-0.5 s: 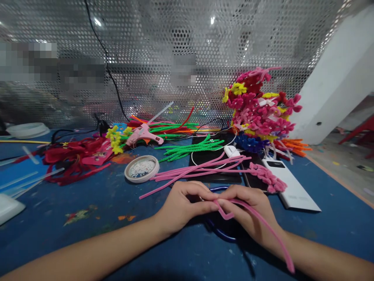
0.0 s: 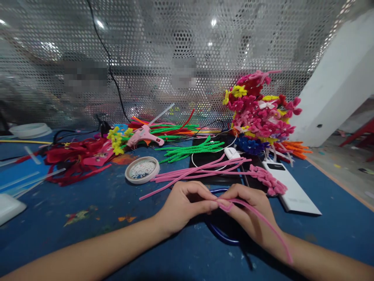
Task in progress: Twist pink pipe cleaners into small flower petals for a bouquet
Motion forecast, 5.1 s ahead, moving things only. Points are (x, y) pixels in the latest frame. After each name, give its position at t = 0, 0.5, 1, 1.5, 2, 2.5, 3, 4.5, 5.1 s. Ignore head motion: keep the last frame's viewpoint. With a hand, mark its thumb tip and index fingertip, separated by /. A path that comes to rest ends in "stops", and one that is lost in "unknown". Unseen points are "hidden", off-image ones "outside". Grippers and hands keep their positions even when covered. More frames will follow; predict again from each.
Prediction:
pink pipe cleaner: (248, 207) (243, 206) (214, 191) (215, 196) (215, 206) (214, 194) (216, 195) (217, 201) (210, 224)
left hand: (220, 207)/(217, 205) (214, 194)/(208, 195) (213, 191)/(209, 193) (216, 197)/(214, 199) (218, 202)/(214, 205) (217, 197)/(213, 201) (215, 196)/(209, 200) (216, 198)/(213, 201) (225, 210)/(213, 207)
right hand: (218, 204)/(219, 206) (214, 258)/(210, 256) (223, 197)/(215, 194) (221, 202)/(214, 204) (221, 209)/(217, 210) (213, 195)/(219, 205) (225, 205)/(217, 198) (216, 204)/(223, 214) (215, 202)/(216, 205)

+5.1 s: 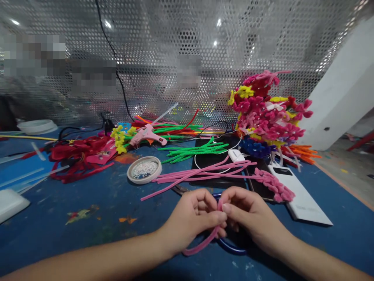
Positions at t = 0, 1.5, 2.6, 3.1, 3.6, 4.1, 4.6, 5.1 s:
pink pipe cleaner: (214, 231) (219, 241) (216, 226) (223, 243) (222, 246) (222, 246) (219, 243) (221, 250)
left hand: (231, 217)/(217, 213) (229, 214)/(223, 219) (220, 200)/(216, 203) (224, 210)/(221, 213) (225, 212)/(221, 216) (224, 213)/(221, 215) (224, 208)/(221, 212) (224, 217)/(223, 221)
right hand: (220, 208)/(220, 210) (224, 206)/(225, 211) (240, 203)/(231, 202) (220, 204)/(222, 210) (221, 206)/(225, 213) (221, 209)/(225, 216) (220, 202)/(225, 211) (222, 215)/(225, 217)

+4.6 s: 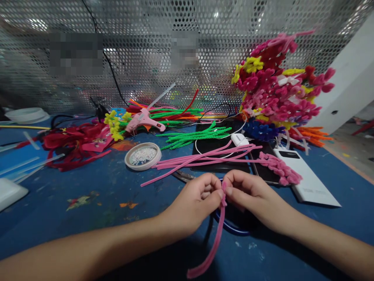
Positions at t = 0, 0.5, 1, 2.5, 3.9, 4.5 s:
pink pipe cleaner: (220, 226) (222, 233) (223, 230) (205, 204) (223, 207) (220, 182)
left hand: (226, 192)/(223, 196) (225, 201)/(224, 205) (229, 202)/(227, 207) (229, 184)/(220, 188) (225, 190)/(222, 178) (222, 186)/(223, 181)
right hand: (222, 187)/(227, 195) (224, 199)/(227, 201) (231, 202)/(235, 198) (231, 187)/(223, 187) (224, 184)/(224, 192) (228, 190)/(221, 194)

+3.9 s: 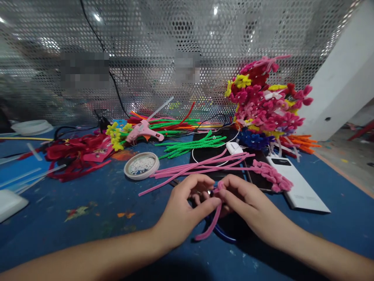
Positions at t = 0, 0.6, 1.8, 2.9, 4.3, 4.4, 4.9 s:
pink pipe cleaner: (216, 215) (214, 190) (214, 190) (224, 188) (223, 206) (222, 204) (220, 216)
left hand: (219, 199)/(216, 186) (216, 194)/(217, 190) (218, 194)/(219, 189) (218, 210)/(216, 186) (219, 211)/(220, 212) (220, 208)/(220, 209) (217, 220)/(219, 224)
right hand: (218, 192)/(218, 200) (222, 198)/(216, 202) (221, 197)/(218, 200) (225, 191)/(228, 202) (227, 210)/(223, 215) (226, 209)/(222, 211) (217, 217)/(223, 208)

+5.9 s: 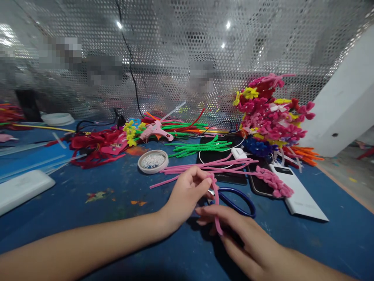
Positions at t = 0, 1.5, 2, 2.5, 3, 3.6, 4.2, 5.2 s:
pink pipe cleaner: (217, 200) (227, 203) (226, 202) (225, 205) (220, 196) (223, 198) (221, 202) (235, 209)
left hand: (214, 178)/(208, 182) (217, 212)/(212, 221) (220, 203)/(209, 207) (217, 210)/(209, 217) (219, 189)/(205, 183) (219, 195)/(204, 191) (221, 195)/(209, 189) (220, 194)/(223, 197)
right hand: (225, 238)/(202, 212) (216, 206)/(221, 234) (213, 209)/(222, 240) (214, 207)/(225, 236) (216, 207)/(213, 224) (218, 201)/(222, 226) (223, 197)/(224, 197) (227, 203)/(222, 196)

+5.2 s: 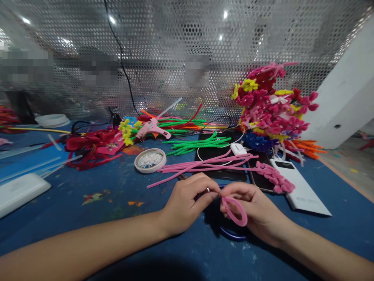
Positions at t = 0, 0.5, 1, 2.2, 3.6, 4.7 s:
pink pipe cleaner: (234, 209) (232, 203) (228, 194) (229, 195) (226, 205) (223, 178)
left hand: (217, 194)/(221, 197) (217, 192)/(220, 196) (216, 188)/(220, 189) (215, 187)/(217, 190) (212, 179)/(211, 182) (200, 165)/(198, 165)
right hand: (225, 203)/(220, 196) (227, 202)/(218, 191) (245, 173)/(216, 183) (248, 171)/(220, 185) (245, 176)/(219, 194) (227, 187)/(226, 181)

